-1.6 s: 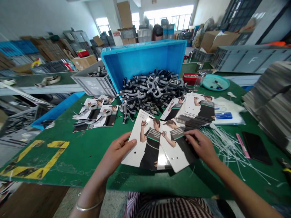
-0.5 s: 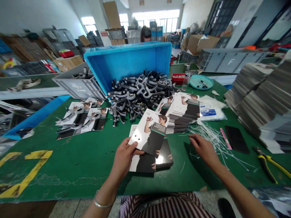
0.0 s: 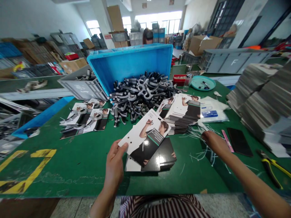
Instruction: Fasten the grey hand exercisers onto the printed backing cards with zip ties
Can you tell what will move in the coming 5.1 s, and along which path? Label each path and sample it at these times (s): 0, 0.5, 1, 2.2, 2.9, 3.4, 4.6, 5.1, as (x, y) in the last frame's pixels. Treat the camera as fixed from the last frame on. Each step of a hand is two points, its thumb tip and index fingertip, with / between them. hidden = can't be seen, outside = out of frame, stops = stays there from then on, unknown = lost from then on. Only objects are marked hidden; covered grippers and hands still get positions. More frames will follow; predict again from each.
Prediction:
printed backing card: (146, 137) (149, 135) (152, 138) (152, 161) (162, 169) (148, 163) (142, 152) (150, 148)
white zip tie: (203, 131) (204, 140) (205, 142) (157, 142) (158, 137) (141, 138) (125, 145) (143, 158)
left hand: (129, 144)/(127, 141) (137, 141)/(135, 139) (136, 140)/(134, 140) (140, 144)/(143, 141) (140, 160)/(142, 159) (138, 151)/(138, 143) (127, 145)/(128, 140) (143, 160)/(140, 148)
right hand: (202, 136)/(203, 138) (201, 130)/(201, 133) (197, 129)/(194, 127) (148, 142)/(147, 142) (153, 142)/(154, 142) (140, 141)/(139, 142) (153, 126)/(151, 126) (138, 116)/(139, 115)

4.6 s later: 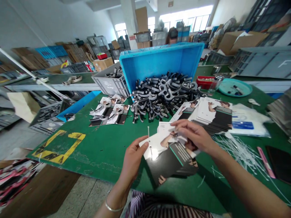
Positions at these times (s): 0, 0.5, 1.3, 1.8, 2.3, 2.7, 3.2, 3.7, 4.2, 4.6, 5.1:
grey hand exerciser: hidden (161, 112) (168, 129) (169, 145) (169, 151) (168, 150) (168, 150) (168, 150) (169, 138) (167, 147) (168, 148)
white zip tie: (150, 143) (164, 160) (166, 162) (166, 162) (166, 162) (166, 162) (166, 162) (166, 162) (165, 161) stops
left hand: (150, 144)/(149, 138) (164, 162)/(159, 148) (163, 135)/(162, 122) (161, 141)/(165, 135) (168, 138)/(172, 137) (169, 140)/(171, 138) (168, 141)/(170, 140) (167, 140)/(169, 142) (174, 152)/(174, 155) (165, 160)/(158, 146) (157, 157)/(158, 155)
right hand: (179, 129)/(175, 129) (157, 117)/(158, 115) (178, 139)/(174, 141) (184, 150)/(182, 149) (170, 148)/(169, 149) (171, 147)/(171, 150) (170, 148)/(171, 151) (169, 144)/(169, 147) (172, 141)/(169, 135) (173, 151)/(171, 149) (171, 158)/(172, 160)

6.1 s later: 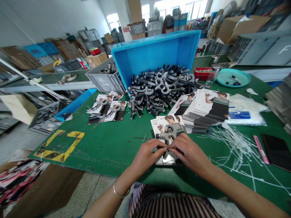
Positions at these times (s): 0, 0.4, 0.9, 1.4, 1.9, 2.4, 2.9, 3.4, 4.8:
printed backing card: (168, 144) (168, 144) (167, 145) (104, 115) (91, 125) stops
printed backing card: hidden hidden hidden (173, 137) (171, 134) (169, 133) (169, 134) (170, 135) (155, 144)
grey hand exerciser: (167, 137) (168, 136) (167, 135) (104, 113) (89, 125) stops
white zip tie: hidden hidden hidden hidden hidden hidden (209, 158) (232, 157) (161, 130)
left hand: (166, 150)/(167, 149) (165, 148)/(167, 151) (167, 153)/(164, 144) (99, 125)/(98, 124) (164, 140)/(159, 130) (160, 137)/(157, 130) (160, 137)/(157, 130) (161, 139)/(158, 130) (140, 142)/(142, 140)
right hand: (170, 149)/(171, 151) (168, 148)/(169, 149) (169, 149)/(168, 151) (212, 139)/(208, 136) (219, 143)/(219, 142) (220, 139)/(215, 136) (217, 165)/(207, 159) (221, 149)/(220, 151) (156, 133)/(155, 135)

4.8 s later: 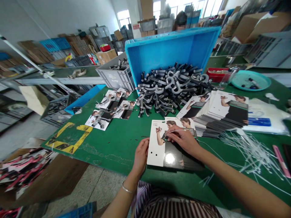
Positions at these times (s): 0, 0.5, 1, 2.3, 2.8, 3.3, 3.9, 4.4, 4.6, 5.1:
printed backing card: (165, 145) (161, 140) (162, 140) (162, 140) (159, 136) (159, 136) (159, 135) (163, 135) (164, 134) (166, 133)
white zip tie: (175, 131) (166, 131) (163, 134) (163, 131) (162, 130) (163, 130) (163, 129) (164, 132) (164, 134) (166, 137)
left hand: (150, 142)/(152, 140) (157, 135)/(156, 130) (156, 155)/(157, 151) (157, 139)/(157, 140) unknown
right hand: (169, 134)/(167, 135) (162, 134)/(161, 135) (164, 133)/(163, 134) (168, 134)/(163, 135) (164, 137)/(162, 135) (166, 135)/(163, 135) (167, 135)/(164, 134) (171, 132)/(168, 133) (204, 130)/(201, 128) (222, 144)/(224, 147)

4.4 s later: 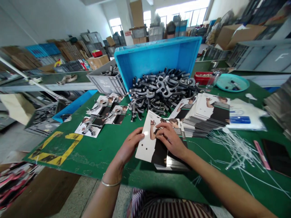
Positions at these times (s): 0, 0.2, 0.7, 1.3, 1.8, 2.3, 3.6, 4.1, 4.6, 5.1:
printed backing card: (153, 139) (154, 137) (156, 136) (168, 157) (163, 150) (162, 155) (158, 156) stops
white zip tie: hidden hidden (202, 136) (177, 130) (154, 127) (150, 133) (142, 140) hidden hidden hidden
left hand: (146, 135)/(149, 129) (143, 134)/(145, 131) (144, 141)/(144, 135) (152, 138)/(154, 138) (143, 129)/(149, 133) (145, 144)/(146, 141) (141, 150)/(144, 145) (143, 151)/(143, 146) stops
right hand: (159, 135)/(157, 137) (190, 131)/(188, 130) (209, 144)/(211, 146) (166, 137)/(165, 135) (151, 133)/(150, 133) (148, 138)/(147, 139) (145, 146)/(141, 143) (143, 147)/(140, 144) (143, 144)/(140, 144) (143, 144)/(140, 144)

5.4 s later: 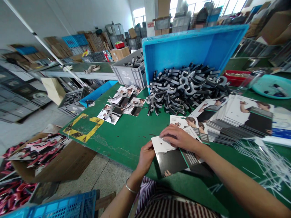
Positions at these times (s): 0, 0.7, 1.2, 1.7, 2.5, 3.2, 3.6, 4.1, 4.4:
printed backing card: (178, 156) (177, 155) (175, 160) (177, 160) (180, 161) (183, 167) (186, 164) (192, 159) (197, 162)
white zip tie: hidden hidden hidden hidden hidden hidden hidden (183, 163) (188, 172)
left hand: (161, 147)/(160, 142) (159, 143)/(158, 136) (158, 145)/(161, 136) (159, 147)/(158, 137) (161, 147)/(159, 138) (160, 146)/(161, 141) (166, 145)/(164, 137) (172, 139)/(169, 136) (178, 144)/(177, 139)
right hand: (164, 139)/(161, 139) (161, 144)/(161, 140) (162, 146)/(160, 139) (161, 144)/(159, 138) (163, 137)/(162, 142) (166, 139)/(162, 143) (170, 136)/(166, 140) (180, 135)/(176, 136) (186, 140)/(182, 142)

